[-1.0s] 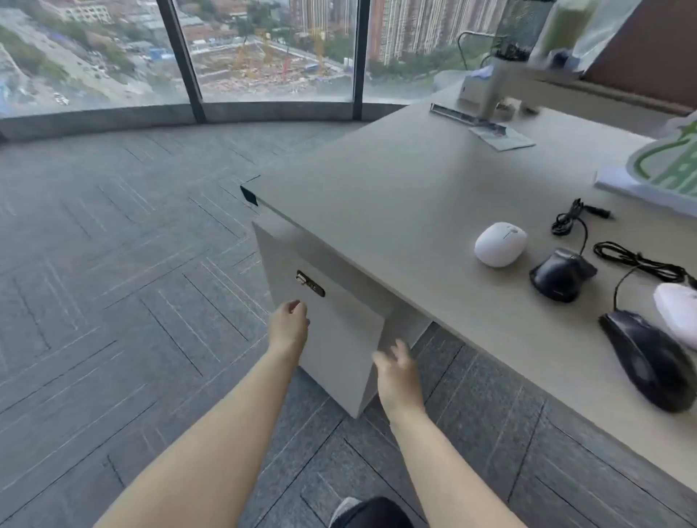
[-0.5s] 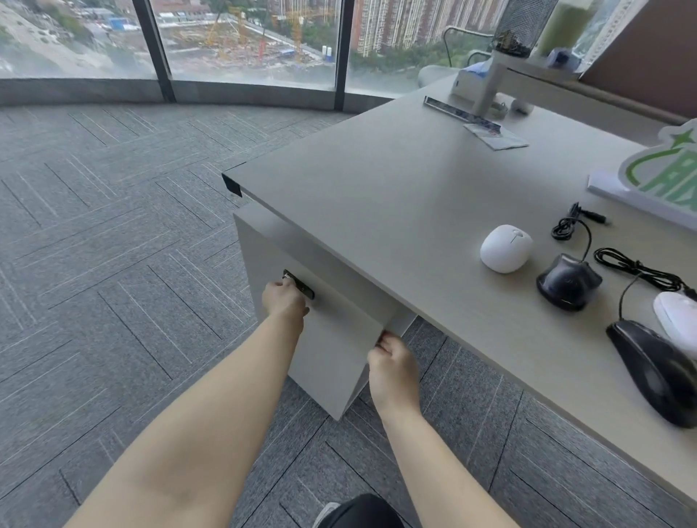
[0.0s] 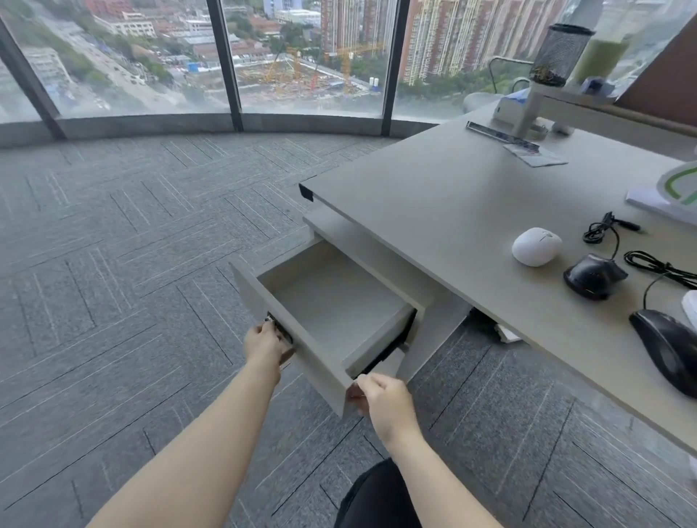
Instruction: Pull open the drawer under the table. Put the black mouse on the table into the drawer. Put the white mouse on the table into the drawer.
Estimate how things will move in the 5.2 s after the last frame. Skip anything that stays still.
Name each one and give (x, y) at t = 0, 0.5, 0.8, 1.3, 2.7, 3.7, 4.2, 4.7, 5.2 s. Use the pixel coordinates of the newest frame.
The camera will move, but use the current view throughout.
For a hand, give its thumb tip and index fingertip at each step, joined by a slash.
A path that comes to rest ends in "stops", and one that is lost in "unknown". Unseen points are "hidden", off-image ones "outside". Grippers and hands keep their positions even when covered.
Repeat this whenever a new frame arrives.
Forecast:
grey cabinet drawer: (321, 316) (271, 358) (281, 347) stops
small black wired mouse: (595, 277) (595, 277) (595, 277) (595, 277) (274, 279) (265, 351) stops
large black wired mouse: (668, 348) (668, 348) (668, 348) (654, 335) (325, 296) (320, 332) (318, 346) stops
rounded white wireless mouse: (537, 246) (537, 246) (537, 246) (537, 246) (537, 246) (537, 246) (536, 241) (442, 240) (231, 349)
long white wireless mouse: (692, 308) (692, 308) (692, 308) (692, 308) (692, 308) (692, 308) (690, 308) (538, 273) (273, 360)
left hand: (269, 326)/(275, 328) (165, 395)/(180, 388) (163, 357)/(157, 343) (591, 302)/(584, 272) (280, 294)/(262, 267) (405, 236)/(412, 227) (561, 269)/(541, 239) (458, 252)/(431, 215) (229, 361)/(225, 339)
right hand: (355, 379)/(348, 400) (251, 487)/(251, 507) (300, 444)/(284, 454) (633, 338)/(661, 307) (318, 305)/(331, 277) (460, 243)/(444, 242) (666, 316)/(695, 293) (531, 293)/(539, 257) (266, 378)/(281, 345)

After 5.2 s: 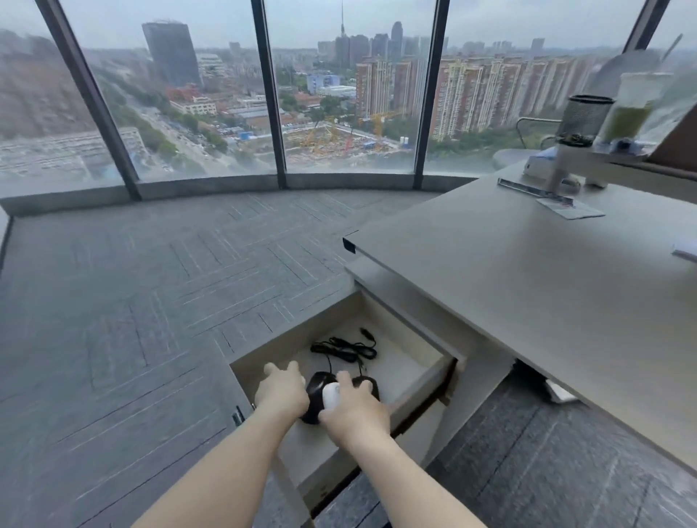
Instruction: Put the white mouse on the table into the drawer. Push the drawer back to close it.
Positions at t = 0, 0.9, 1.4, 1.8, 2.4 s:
grey cabinet drawer: (340, 392) (340, 392) (329, 407) (364, 369) (404, 337)
rounded white wireless mouse: (294, 383) (283, 409) (283, 409) (283, 409) hidden
long white wireless mouse: (332, 396) (351, 411) (351, 411) (351, 411) hidden
left hand: (292, 394)/(289, 374) (258, 358)/(262, 345) (253, 444)/(273, 433) (331, 381)/(342, 376) (400, 327)/(406, 328)
right hand: (327, 412)/(340, 383) (315, 433)/(314, 447) (294, 523)/(316, 495) (382, 439)/(406, 414) (451, 366)/(466, 364)

